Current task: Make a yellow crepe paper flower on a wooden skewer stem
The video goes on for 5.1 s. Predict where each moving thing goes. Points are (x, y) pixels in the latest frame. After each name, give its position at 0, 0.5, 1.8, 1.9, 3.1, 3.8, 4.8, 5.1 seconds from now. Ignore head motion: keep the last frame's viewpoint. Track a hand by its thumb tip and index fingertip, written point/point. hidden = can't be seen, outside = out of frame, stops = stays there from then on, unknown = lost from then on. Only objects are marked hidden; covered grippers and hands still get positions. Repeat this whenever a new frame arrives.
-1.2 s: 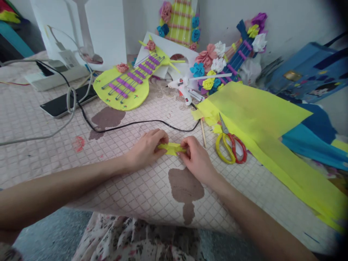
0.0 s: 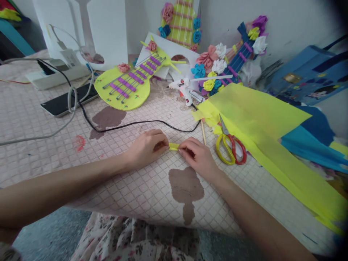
left hand: (165, 146)/(166, 148) (165, 142)/(163, 145) (171, 143)/(169, 145) (171, 143)/(170, 145) (168, 142)/(168, 144) (171, 145)/(169, 144) (167, 147)/(169, 139) (170, 143)/(168, 146)
right hand: (182, 150)/(179, 152) (181, 145)/(183, 148) (179, 148)/(181, 145) (177, 149)/(180, 141) (179, 148)/(178, 146) (180, 148)/(182, 153) (182, 147)/(184, 151) (180, 149)/(180, 151)

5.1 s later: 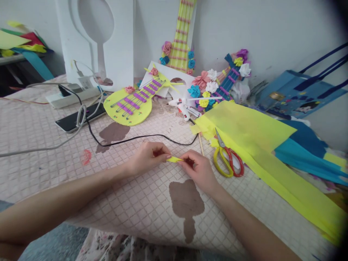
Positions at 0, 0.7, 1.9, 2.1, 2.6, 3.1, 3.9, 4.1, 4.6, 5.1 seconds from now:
folded yellow crepe paper strip: (173, 159) (174, 156) (174, 158) (174, 156) (172, 158) (181, 147) (186, 152) (184, 152) (180, 152) (180, 153)
red and yellow scissors: (226, 156) (226, 156) (226, 156) (226, 156) (226, 156) (226, 156) (226, 154) (227, 153) (247, 152) (248, 152)
left hand: (170, 156)/(169, 159) (168, 152)/(167, 154) (169, 156)/(169, 158) (168, 155)/(170, 154) (175, 161)/(170, 163) (185, 159)/(181, 150) (193, 149)/(188, 152) (190, 149)/(186, 152) (186, 149)/(183, 151) (186, 149)/(182, 151)
right hand: (180, 162)/(180, 164) (181, 162)/(182, 161) (181, 160)/(181, 161) (182, 158)/(182, 162) (181, 160)/(182, 163) (192, 152)/(192, 156) (223, 158)/(231, 154) (227, 157)/(233, 152) (246, 156)/(253, 155) (222, 154)/(218, 137)

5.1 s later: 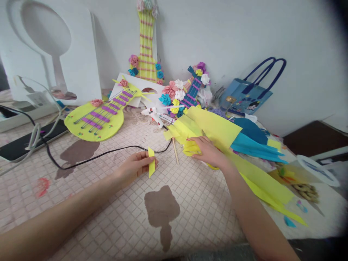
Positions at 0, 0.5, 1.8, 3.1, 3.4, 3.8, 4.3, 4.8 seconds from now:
folded yellow crepe paper strip: (152, 162) (151, 162) (141, 164) (141, 163) (142, 164) (141, 165) (144, 167) (146, 164)
bunch of yellow paper petals: (191, 148) (190, 152) (160, 162) hidden hidden hidden hidden hidden
yellow crepe paper petal: hidden hidden (176, 163) (151, 165) (152, 164) (152, 160) (151, 168) (147, 165)
left hand: (157, 158)/(155, 160) (155, 158)/(154, 160) (146, 160)/(145, 162) (145, 160)/(146, 161) (146, 161)/(146, 162) (147, 160)/(147, 163) (147, 163)/(146, 164) (147, 164)/(147, 164)
right hand: (193, 155)/(188, 140) (189, 154)/(185, 146) (176, 150)/(174, 150) (155, 155)/(156, 165) (151, 163)/(157, 166) (152, 160)/(157, 164) (149, 164)/(154, 167) (148, 166)/(152, 170)

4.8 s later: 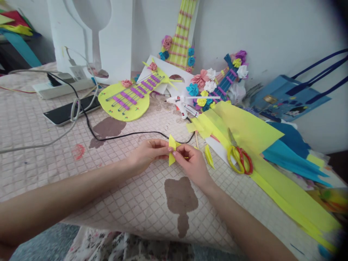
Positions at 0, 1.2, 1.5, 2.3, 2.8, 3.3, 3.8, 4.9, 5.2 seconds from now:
folded yellow crepe paper strip: (172, 150) (172, 153) (172, 154) (170, 149) (166, 144) stops
yellow crepe paper petal: (172, 152) (176, 155) (176, 155) (171, 152) (168, 146) (167, 146) (167, 146) (170, 146) (169, 144)
left hand: (174, 150)/(172, 150) (175, 152)/(170, 147) (174, 151)/(170, 147) (172, 147)/(168, 142) (170, 143)/(168, 141) (170, 142)/(169, 141) (171, 142)/(170, 142) (171, 145)/(166, 142) (171, 145)/(168, 135)
right hand: (173, 153)/(176, 157) (176, 152)/(180, 156) (176, 151)/(178, 156) (177, 151)/(177, 150) (169, 158)/(169, 140) (172, 157)/(171, 142) (175, 155)/(168, 145) (179, 153)/(174, 145) (177, 153)/(175, 145)

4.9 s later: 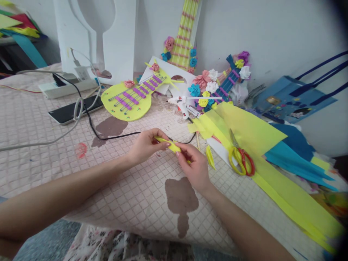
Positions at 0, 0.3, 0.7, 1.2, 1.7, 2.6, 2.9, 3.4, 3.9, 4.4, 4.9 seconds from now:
folded yellow crepe paper strip: (167, 144) (167, 141) (166, 142) (166, 145) (167, 146) (154, 148) (155, 150) (161, 151) (156, 149) stops
yellow crepe paper petal: (210, 157) (210, 157) (210, 157) (210, 157) (210, 157) (210, 157) (211, 158) (179, 163) (174, 155) stops
left hand: (172, 145)/(167, 142) (172, 145)/(169, 135) (172, 143)/(173, 144) (175, 149)/(172, 149) (176, 149)/(174, 148) (165, 138)/(169, 144) (165, 139)/(169, 146) (182, 155)/(176, 158) (177, 147)/(170, 151) (178, 152)/(171, 154) (178, 149)/(172, 153)
right hand: (179, 153)/(175, 145) (178, 153)/(176, 145) (183, 146)/(175, 144) (174, 153)/(177, 154) (173, 155)/(176, 158) (210, 143)/(214, 145) (214, 155)/(210, 149) (177, 160)/(178, 150) (178, 160)/(180, 153) (178, 157)/(180, 157) (180, 156)/(176, 141)

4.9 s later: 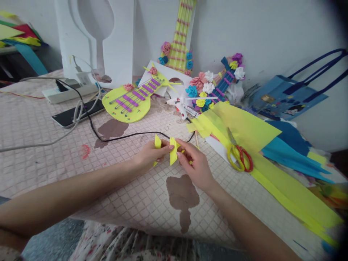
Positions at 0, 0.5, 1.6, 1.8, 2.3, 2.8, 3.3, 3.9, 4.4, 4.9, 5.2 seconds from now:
folded yellow crepe paper strip: (157, 148) (157, 148) (158, 149) (158, 149) (162, 152) (156, 144) (156, 144) (155, 142) (152, 138) stops
yellow crepe paper petal: (173, 151) (173, 152) hidden hidden (206, 144) stops
yellow crepe paper petal: hidden hidden (199, 157) (199, 155) (178, 152) (178, 159) hidden hidden hidden hidden hidden
yellow crepe paper petal: hidden hidden hidden hidden hidden hidden (177, 143) (169, 142) (168, 138) stops
left hand: (177, 147)/(172, 151) (178, 147)/(172, 151) (176, 148)/(172, 152) (177, 149)/(172, 152) (181, 155)/(174, 157) (172, 144)/(169, 147) (174, 146)/(170, 148) (172, 143)/(168, 146) (169, 138)/(165, 142) stops
right hand: (180, 154)/(175, 140) (179, 154)/(173, 140) (196, 152)/(200, 155) (198, 151)/(201, 154) (182, 153)/(184, 156) (189, 147)/(188, 149) (185, 147)/(187, 150) (176, 164)/(183, 162) (178, 163)/(180, 162) (180, 162)/(178, 163) (176, 164)/(177, 163)

